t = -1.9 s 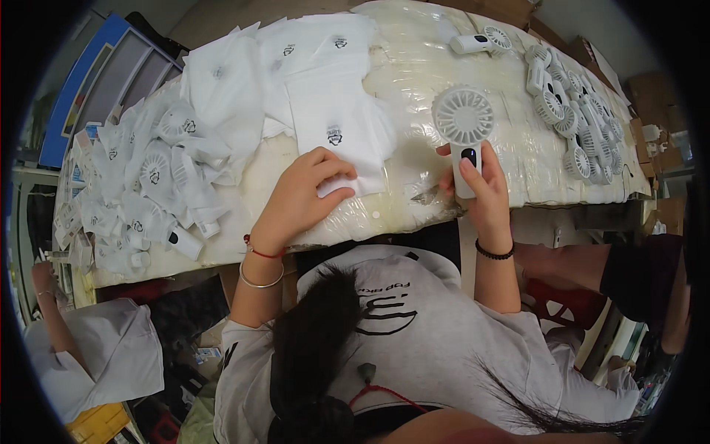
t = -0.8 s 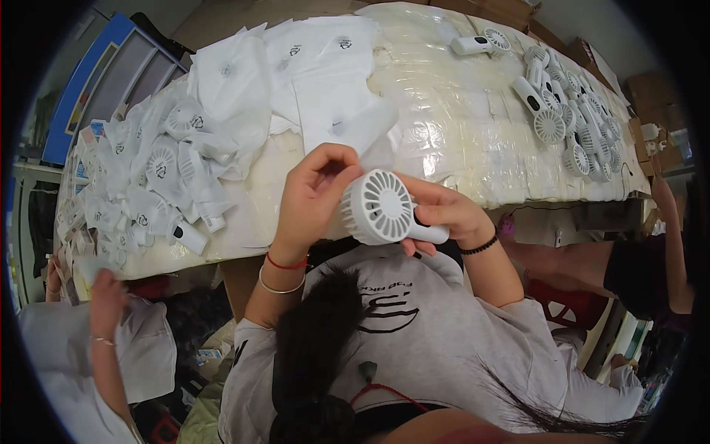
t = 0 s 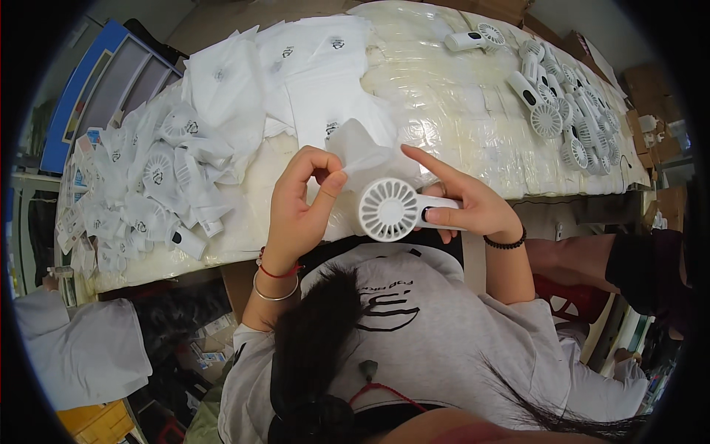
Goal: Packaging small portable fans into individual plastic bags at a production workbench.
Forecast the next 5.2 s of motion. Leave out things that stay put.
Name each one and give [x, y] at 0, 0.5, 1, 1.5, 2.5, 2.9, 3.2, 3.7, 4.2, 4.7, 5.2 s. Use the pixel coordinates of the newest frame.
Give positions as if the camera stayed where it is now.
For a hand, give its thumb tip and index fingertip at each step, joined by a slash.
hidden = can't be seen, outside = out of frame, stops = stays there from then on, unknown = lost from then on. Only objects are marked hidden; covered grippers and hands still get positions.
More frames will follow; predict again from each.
white handheld fan: [408, 211] [409, 202] [406, 190] [403, 215] [319, 191] [150, 235] [61, 251] hidden hidden hidden hidden
white handheld fan: [535, 107] [535, 107] [535, 107] [535, 107] [535, 107] [535, 107] [488, 96] [453, 99] [438, 123] [405, 154] [347, 215]
translucent plastic bag: [366, 161] [371, 156] [366, 163] [361, 170] [307, 187] [148, 232] [60, 248] hidden hidden hidden hidden
translucent plastic bag: [330, 117] [330, 117] [330, 117] [330, 117] [330, 117] [330, 117] [330, 117] [330, 117] [335, 134] [329, 139] [345, 147]
right hand: [430, 212]/[414, 147] [436, 214]/[408, 147] [430, 207]/[408, 145] [427, 216]/[397, 158] [371, 195]/[355, 164] [261, 264]/[245, 224] [453, 90]/[461, 55] [478, 91]/[502, 80] [437, 146]/[435, 138] [416, 177]/[403, 147] [371, 220]/[343, 173]

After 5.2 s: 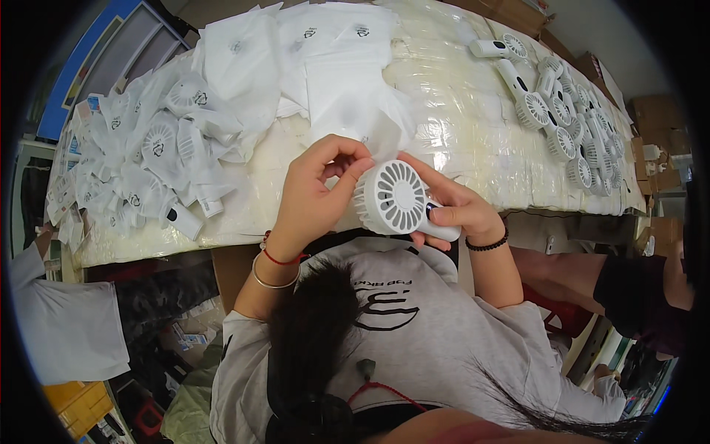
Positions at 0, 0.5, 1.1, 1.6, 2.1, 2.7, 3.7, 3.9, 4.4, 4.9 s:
white handheld fan: [406, 205] [407, 203] [420, 125] [63, 254] [79, 232] hidden hidden hidden hidden hidden
white handheld fan: [522, 97] [522, 97] [522, 97] [536, 95] [510, 133] [483, 151] [433, 166] [457, 203] [423, 226] [419, 188]
translucent plastic bag: [364, 133] [374, 135] [406, 124] [85, 217] [90, 218] hidden hidden hidden hidden hidden
translucent plastic bag: hidden [341, 115] [341, 115] [341, 115] [341, 115] [351, 119] [382, 175] [371, 154] [390, 166] [383, 143]
left hand: [363, 165]/[363, 161] [360, 169]/[363, 164] [428, 224]/[442, 218] [87, 258]/[71, 256] [86, 238]/[78, 233] [358, 182]/[359, 179] [381, 190]/[384, 188] [344, 153]/[344, 148] [385, 186]/[381, 183] [404, 200]/[410, 196]
right hand: [429, 214]/[398, 157] [432, 195]/[397, 157] [471, 137]/[448, 99] [518, 102]/[533, 84] [523, 127]/[550, 108] [481, 174]/[481, 144] [444, 198]/[435, 141] [471, 208]/[448, 143] [447, 235]/[413, 172] [438, 218]/[446, 155]

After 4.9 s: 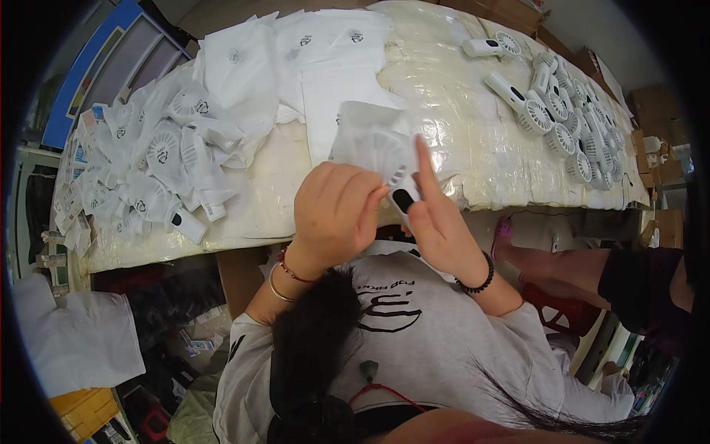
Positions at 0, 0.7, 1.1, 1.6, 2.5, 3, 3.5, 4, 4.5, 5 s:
white handheld fan: [390, 175] [363, 145] [226, 147] [99, 219] hidden hidden hidden hidden hidden hidden
white handheld fan: [522, 105] [522, 105] [522, 105] [520, 88] [452, 119] [441, 147] [382, 169] [387, 138] [100, 218] [106, 224]
white handheld fan: hidden hidden hidden hidden hidden hidden hidden hidden [511, 90] [513, 109]
translucent plastic bag: [372, 144] [370, 129] [285, 129] [107, 214] hidden hidden hidden hidden hidden hidden
translucent plastic bag: [333, 100] [333, 100] [333, 100] [333, 100] [341, 109] [344, 112] [352, 120] [378, 131] [97, 214] [106, 222]
left hand: [377, 187]/[380, 182] [378, 191]/[379, 190] [268, 199]/[266, 168] [118, 211]/[109, 207] [347, 161]/[346, 158] [336, 144]/[336, 143] [330, 171]/[331, 167] [396, 216]/[404, 211] [124, 225]/[108, 223] [107, 220]/[102, 218]
right hand: [408, 201]/[418, 147] [395, 141]/[381, 127] [345, 223]/[318, 186] [501, 83]/[511, 56] [449, 150]/[443, 127] [448, 174]/[435, 140] [404, 181]/[386, 140] [421, 149]/[402, 125] [481, 94]/[507, 65] [500, 132]/[520, 114]

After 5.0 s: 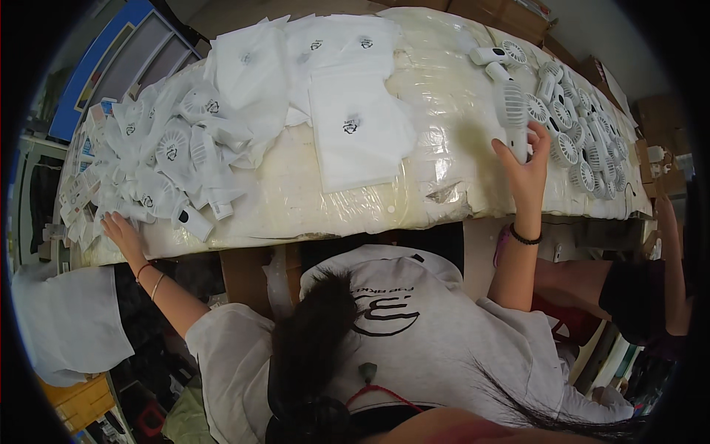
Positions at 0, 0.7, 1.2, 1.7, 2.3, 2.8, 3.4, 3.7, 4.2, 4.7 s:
white handheld fan: [515, 120] [486, 137] [485, 174] [420, 205] [404, 155] [360, 164] [353, 145] [362, 137] [130, 206] [125, 232]
white handheld fan: hidden hidden hidden hidden [520, 126] [520, 126] [520, 126] [520, 126] [520, 126] [508, 116]
translucent plastic bag: [352, 127] [386, 120] [384, 126] [381, 135] [366, 126] [331, 151] [335, 103] [345, 117] [126, 203] [122, 230]
left hand: [117, 213]/[111, 211] [407, 164]/[406, 159] [393, 140]/[393, 137] [388, 165]/[388, 163] [368, 173]/[369, 170] [363, 154]/[361, 147] [332, 154]/[322, 145] [362, 190]/[366, 185] [179, 210]/[148, 209] [140, 226]/[121, 225]
right hand: [502, 141]/[521, 124] [486, 157]/[477, 140] [493, 175]/[475, 132] [439, 206]/[404, 164] [422, 168]/[411, 140] [378, 180]/[386, 133] [399, 137]/[375, 128] [394, 135]/[364, 142] [373, 152]/[384, 108] [484, 115]/[495, 91]

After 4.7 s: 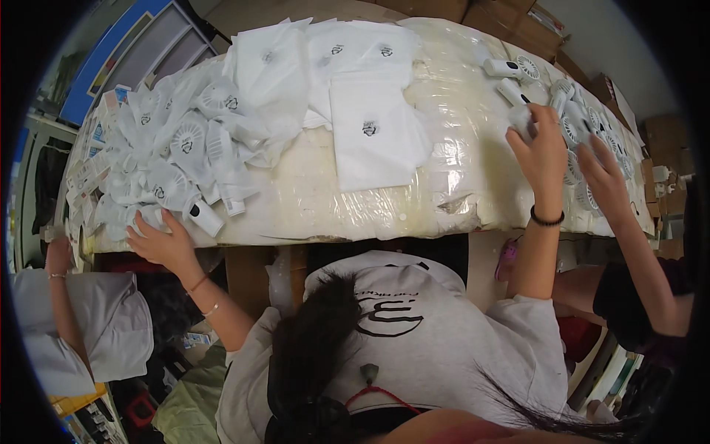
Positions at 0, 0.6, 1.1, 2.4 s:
white handheld fan: [144, 216] [182, 190] stops
white handheld fan: [530, 131] [485, 149] [501, 149] [400, 183]
translucent plastic bag: [142, 214] [173, 192] stops
translucent plastic bag: [372, 129] [385, 121] [386, 127] [384, 165]
left hand: [159, 212]/[139, 210] [395, 170]/[392, 164] [391, 167]/[391, 165] [399, 188]/[409, 179]
right hand: [510, 129]/[521, 108] [496, 171]/[499, 151] [500, 168]/[507, 145] [413, 187]/[406, 152]

